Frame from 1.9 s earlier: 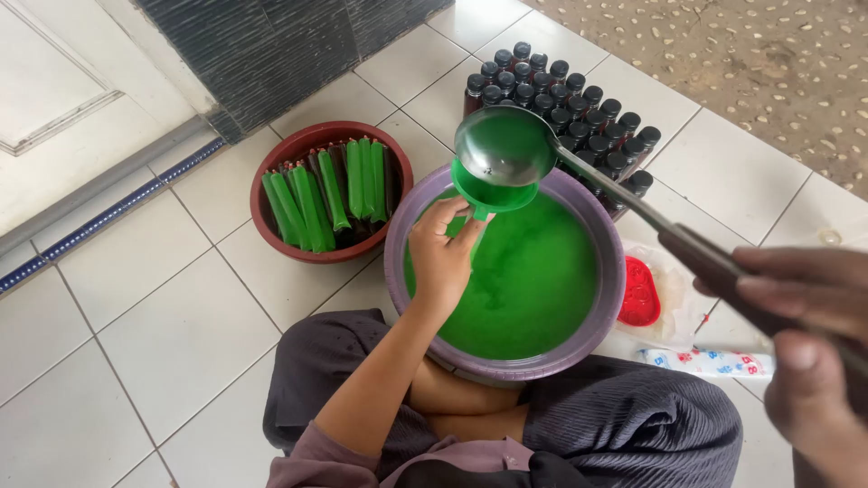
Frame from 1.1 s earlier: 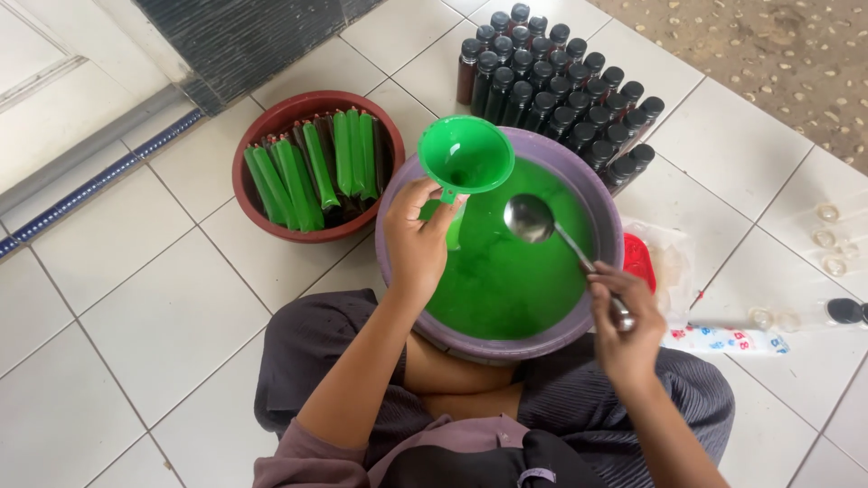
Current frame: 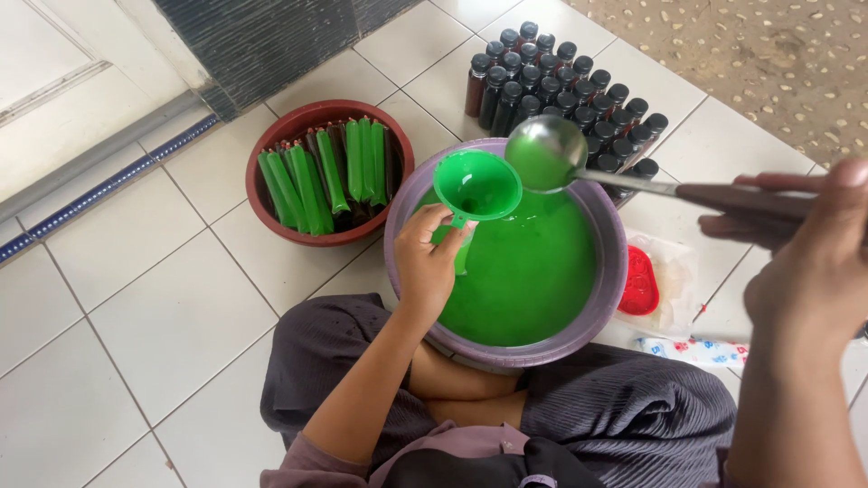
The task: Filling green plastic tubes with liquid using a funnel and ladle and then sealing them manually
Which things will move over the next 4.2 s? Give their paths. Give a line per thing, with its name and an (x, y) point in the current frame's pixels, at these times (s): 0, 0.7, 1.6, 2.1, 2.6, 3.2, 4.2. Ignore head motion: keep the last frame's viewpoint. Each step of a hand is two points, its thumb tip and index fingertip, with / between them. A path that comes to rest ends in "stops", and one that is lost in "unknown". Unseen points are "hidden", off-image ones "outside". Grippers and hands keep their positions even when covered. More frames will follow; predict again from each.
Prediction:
metal ladle with brown handle: (651, 187) (663, 151) (679, 141) (661, 210) (629, 274) (678, 328) (704, 332)
green plastic funnel: (477, 187) (493, 178) (492, 168) (472, 196) (448, 202) (465, 206) (588, 168)
plastic tube of green liquid: (462, 252) (476, 238) (477, 238) (474, 254) (476, 255) (497, 261) (511, 253)
left hand: (471, 222)/(466, 218) (485, 205)/(474, 202) (482, 200)/(483, 194) (464, 228)/(463, 213) (455, 236)/(448, 222) (472, 242)/(468, 228) (515, 232)/(522, 221)
right hand: (860, 166)/(753, 188) outside/(795, 140) outside/(819, 139) (723, 218)/(691, 224) (620, 361)/(626, 334) (734, 343)/(727, 352) (587, 222)/(604, 200)

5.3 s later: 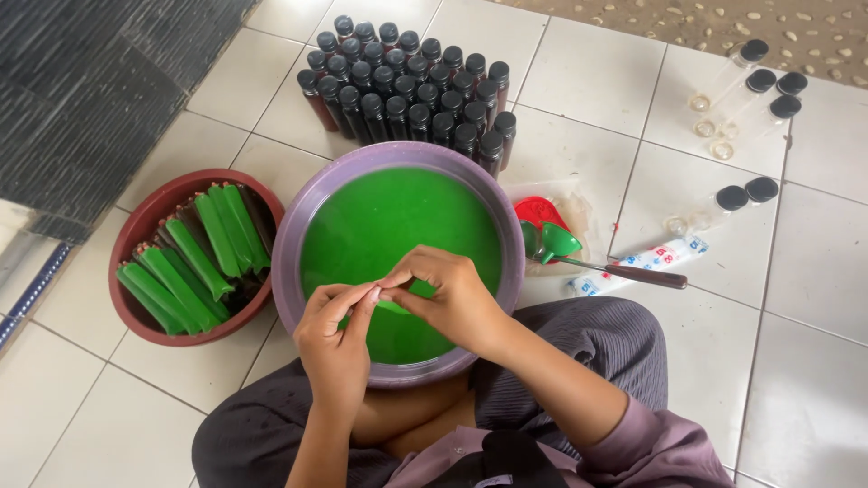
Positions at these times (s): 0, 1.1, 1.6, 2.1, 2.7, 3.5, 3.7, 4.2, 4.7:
plastic tube of green liquid: (391, 304) (392, 288) (394, 315) (399, 304) (409, 316) (406, 347) (405, 351) (415, 350) (410, 364)
left hand: (374, 294)/(375, 284) (372, 247)/(390, 253) (352, 245)/(360, 251) (349, 251)/(358, 255) (355, 255)/(365, 256) (367, 285)/(375, 288) (366, 289)/(376, 291) (379, 286)/(386, 286) (378, 296)/(389, 302)
right hand: (380, 296)/(380, 288) (396, 327)/(406, 272) (399, 335)/(408, 326) (416, 343)/(429, 321) (442, 312)/(441, 313) (544, 213)/(547, 214) (549, 215)/(545, 219) (540, 194)/(541, 195) (555, 216)/(563, 212)

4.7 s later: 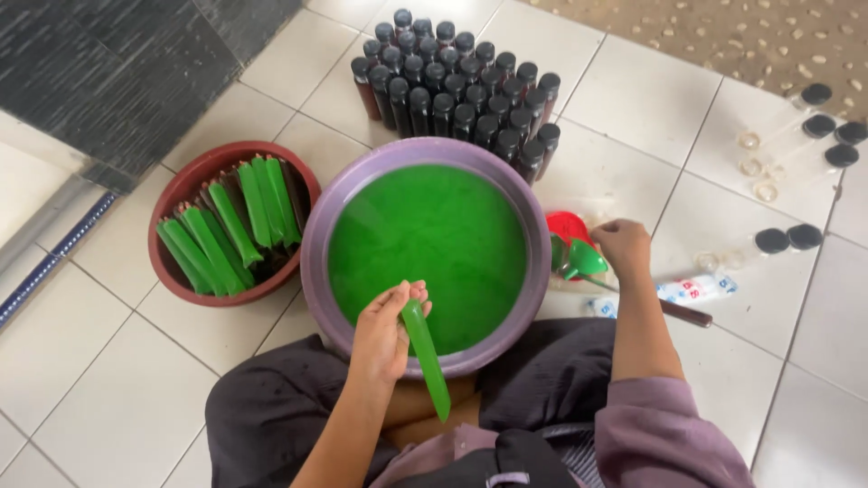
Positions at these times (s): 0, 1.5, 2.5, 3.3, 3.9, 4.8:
plastic tube of green liquid: (427, 358) (385, 402) (356, 304) (563, 197) (398, 298) (476, 247)
red rubber band: hidden (415, 326) hidden hidden (480, 189) (456, 255)
left hand: (405, 287)/(415, 294) (406, 326)/(409, 347) (361, 172)/(368, 187) (462, 191)/(473, 196) (429, 190)/(442, 200) (428, 214)/(443, 219)
right hand: (587, 234)/(596, 232) (418, 331)/(402, 316) (443, 179)/(435, 189) (436, 227)/(438, 244) (550, 177)/(558, 185) (540, 227)/(533, 232)

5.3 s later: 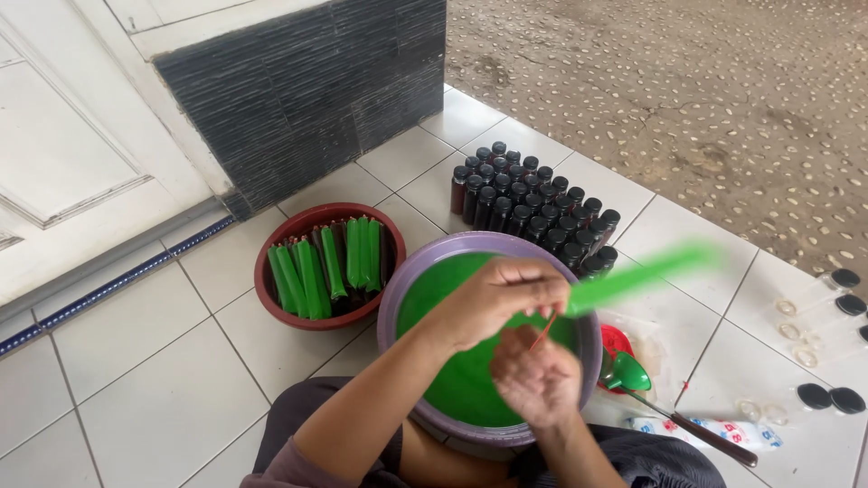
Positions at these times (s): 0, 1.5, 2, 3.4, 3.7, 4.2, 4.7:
plastic tube of green liquid: (637, 275) (501, 369) (471, 400) (506, 416) (491, 398) (489, 392) (490, 404)
red rubber band: (544, 331) (513, 351) hidden (504, 390) (499, 386) (490, 379) (487, 371)
left hand: (560, 292)/(571, 301) (493, 332)/(501, 341) (468, 365)/(478, 372) (494, 372)/(502, 384) (488, 372)/(491, 383) (476, 368)/(477, 376) (480, 379)/(470, 395)
right hand: (545, 345)/(543, 359) (550, 334)/(546, 362) (478, 378)/(475, 383) (507, 403)/(521, 407) (484, 416)/(489, 402) (520, 376)/(502, 376) (494, 401)/(491, 388)

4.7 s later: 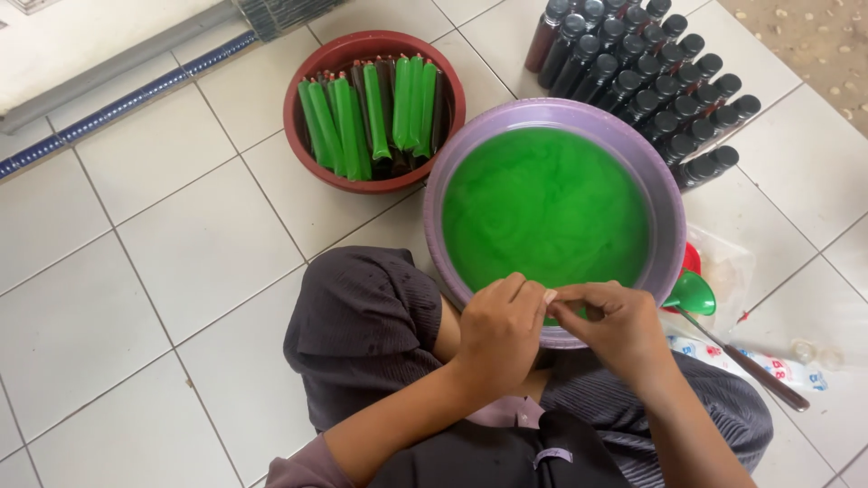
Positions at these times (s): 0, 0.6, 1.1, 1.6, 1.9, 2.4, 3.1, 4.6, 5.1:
plastic tube of green liquid: (552, 317) (548, 294) (553, 292) (514, 336) (511, 331) (495, 280) (314, 123) hidden hidden
red rubber band: (559, 284) (560, 274) (573, 266) (559, 277) (551, 272) (484, 198) hidden hidden hidden
left hand: (549, 291)/(534, 306) (556, 272)/(555, 262) (576, 298)/(568, 263) (564, 303)/(555, 281) (556, 296)/(549, 268) (490, 210)/(481, 205) (339, 141)/(328, 105) (536, 293)/(542, 288) (541, 296)/(548, 290)
right hand: (553, 312)/(553, 298) (572, 278)/(568, 280) (573, 275)/(579, 272) (564, 275)/(564, 276) (553, 271)/(556, 271) (495, 325)/(514, 291) (538, 305)/(540, 298) (738, 297)/(731, 294) (815, 270)/(820, 272)

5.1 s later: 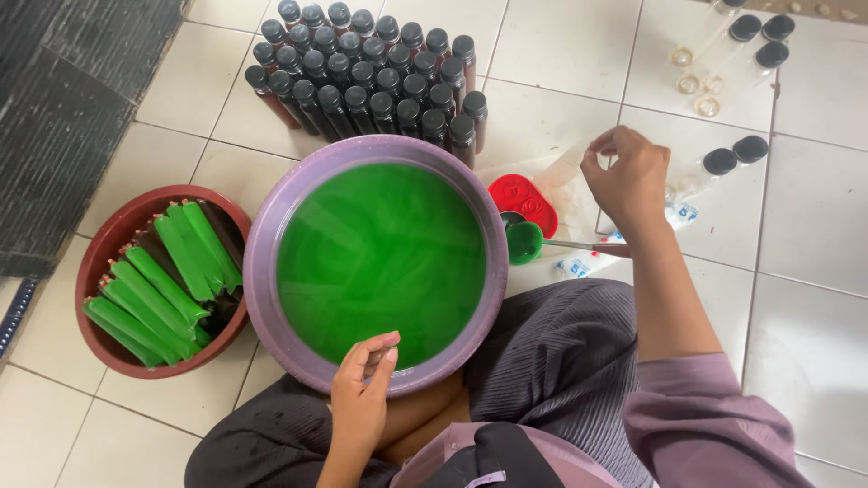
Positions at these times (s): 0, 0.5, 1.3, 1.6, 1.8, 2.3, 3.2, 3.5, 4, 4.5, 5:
metal ladle with brown handle: (583, 245) (583, 245) (583, 245) (583, 245) (583, 245) (583, 245) (583, 245) (583, 245) (624, 223) (429, 240) (379, 237)
green plastic funnel: (523, 241) (523, 241) (543, 230) (549, 227) (540, 194) (405, 290) (398, 321) (373, 330) (364, 329) (356, 325) (345, 340)
empty clear plastic tube: (563, 165) (419, 295) (381, 346) (379, 355) (371, 362) (375, 358) (384, 376) (387, 382) (375, 380) (358, 385) (343, 397)
left hand: (392, 353)/(398, 339) (386, 281)/(433, 281) (385, 332)/(373, 323) (388, 348)/(372, 346) (379, 352)/(367, 357) (383, 352)/(370, 357) (394, 347)/(386, 348) (376, 357)/(371, 359) (364, 357)/(362, 358) (355, 359)/(346, 351) (339, 370)/(334, 362)
right hand: (592, 155)/(595, 156) (425, 366)/(414, 367) (506, 249)/(500, 242) (548, 245)/(550, 235) (535, 216)/(552, 215) (416, 311)/(416, 306) (414, 369)/(408, 314) (625, 258)/(649, 225) (692, 200)/(708, 206) (466, 276)/(452, 258) (402, 278)/(391, 269)

